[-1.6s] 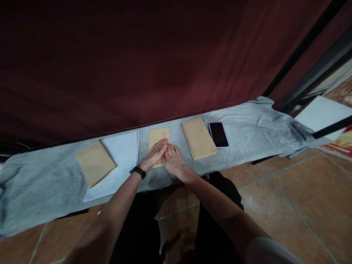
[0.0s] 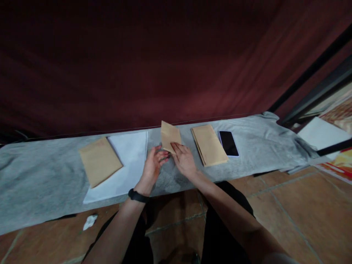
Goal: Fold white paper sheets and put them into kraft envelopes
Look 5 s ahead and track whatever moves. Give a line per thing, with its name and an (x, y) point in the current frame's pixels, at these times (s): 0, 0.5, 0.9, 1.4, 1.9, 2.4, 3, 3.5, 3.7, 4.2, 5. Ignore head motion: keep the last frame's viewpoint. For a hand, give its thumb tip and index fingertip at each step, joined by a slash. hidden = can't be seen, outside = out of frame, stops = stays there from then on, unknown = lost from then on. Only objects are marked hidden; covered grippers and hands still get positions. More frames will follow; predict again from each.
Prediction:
kraft envelope: (171, 137) (169, 142) (167, 148) stops
left hand: (159, 149)/(163, 148) (170, 155)/(168, 149) (166, 161)/(162, 152) (180, 173)/(176, 159) (184, 184)/(184, 167) (183, 185)/(183, 168) (181, 188)/(181, 171) (179, 183)/(180, 168) (181, 183)/(179, 168) (180, 182)/(178, 166) (167, 171)/(168, 163)
right hand: (174, 153)/(171, 144) (177, 151)/(174, 146) (173, 162)/(171, 152) (174, 156)/(173, 147) (168, 144)/(167, 136) (160, 149)/(158, 142) (168, 160)/(167, 152) (172, 146)/(174, 139) (174, 158)/(175, 149) (180, 181)/(179, 167) (172, 169)/(170, 160)

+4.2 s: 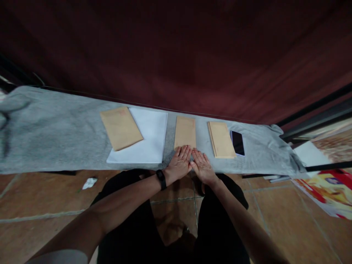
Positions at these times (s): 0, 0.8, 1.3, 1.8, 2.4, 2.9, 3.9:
left hand: (192, 164)/(192, 151) (184, 152)/(184, 146) (189, 141)/(192, 134) (190, 135)/(193, 128) (193, 131)/(192, 125) (193, 150)/(191, 140) (184, 145)/(182, 135)
right hand: (192, 163)/(192, 152) (187, 151)/(185, 144) (191, 146)/(190, 138) (191, 145)/(191, 138) (191, 145)/(192, 138) (192, 147)/(191, 139) (192, 140)/(193, 132)

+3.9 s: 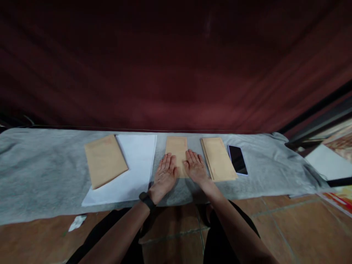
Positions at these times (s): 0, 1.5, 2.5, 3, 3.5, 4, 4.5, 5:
left hand: (176, 170)/(174, 158) (184, 173)/(183, 160) (188, 189)/(193, 177) (179, 171)/(184, 159) (184, 171)/(185, 159) (189, 180)/(191, 167) (196, 193)/(194, 175) (192, 194)/(196, 178)
right hand: (185, 163)/(186, 153) (189, 162)/(188, 160) (183, 156)/(182, 148) (184, 172)/(182, 161) (186, 175)/(183, 162) (191, 163)/(184, 156) (183, 158)/(181, 149) (181, 155)/(182, 146)

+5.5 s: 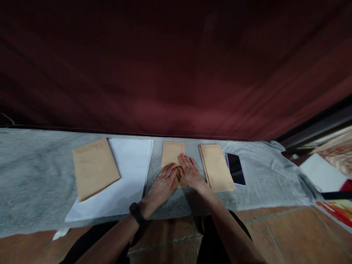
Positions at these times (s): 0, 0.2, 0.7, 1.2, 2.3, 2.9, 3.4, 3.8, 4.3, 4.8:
left hand: (173, 179)/(178, 169) (175, 178)/(177, 166) (173, 172)/(176, 161) (182, 168)/(183, 159) (177, 194)/(177, 179) (177, 207)/(178, 190) (177, 207)/(177, 190) (180, 205)/(181, 189) (177, 187)/(179, 176) (180, 170)/(181, 159)
right hand: (179, 169)/(179, 158) (178, 172)/(179, 160) (174, 187)/(176, 172) (161, 205)/(166, 187) (175, 199)/(175, 183) (179, 199)/(178, 185) (177, 192)/(174, 181) (174, 164)/(174, 152) (179, 195)/(179, 180) (180, 203)/(181, 187)

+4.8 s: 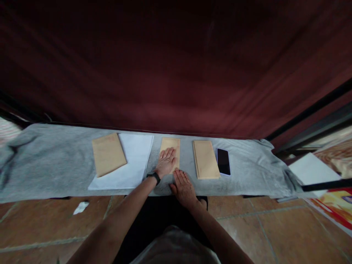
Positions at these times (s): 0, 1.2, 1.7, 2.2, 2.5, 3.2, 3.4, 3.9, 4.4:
kraft envelope: (169, 154) (168, 155) (170, 151) (169, 157) stops
left hand: (174, 160)/(176, 152) (171, 187)/(170, 174) (169, 184)/(167, 169) (166, 174)/(163, 166) (164, 176)/(162, 165) (179, 156)/(178, 147) (179, 156)/(179, 147) (173, 181)/(176, 170) (172, 196)/(173, 182)
right hand: (172, 185)/(174, 173) (176, 170)/(178, 166) (177, 171)/(178, 171) (180, 172)/(178, 171) (181, 177)/(179, 170) (174, 183)/(175, 171) (174, 183)/(175, 171) (176, 183)/(176, 171) (171, 181)/(169, 172)

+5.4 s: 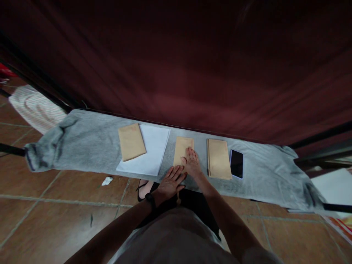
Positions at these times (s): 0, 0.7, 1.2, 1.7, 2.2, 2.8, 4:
kraft envelope: (184, 153) (184, 154) (185, 153) (186, 152) (202, 155) (219, 158) (219, 161)
left hand: (184, 187)/(186, 175) (186, 173)/(189, 163) (183, 173)/(187, 163) (182, 175)/(186, 164) (181, 174)/(182, 160) (180, 173)/(182, 163) (152, 172)/(156, 169)
right hand: (183, 159)/(187, 150) (187, 181)/(187, 170) (191, 175)/(191, 168) (193, 171)/(191, 168) unknown

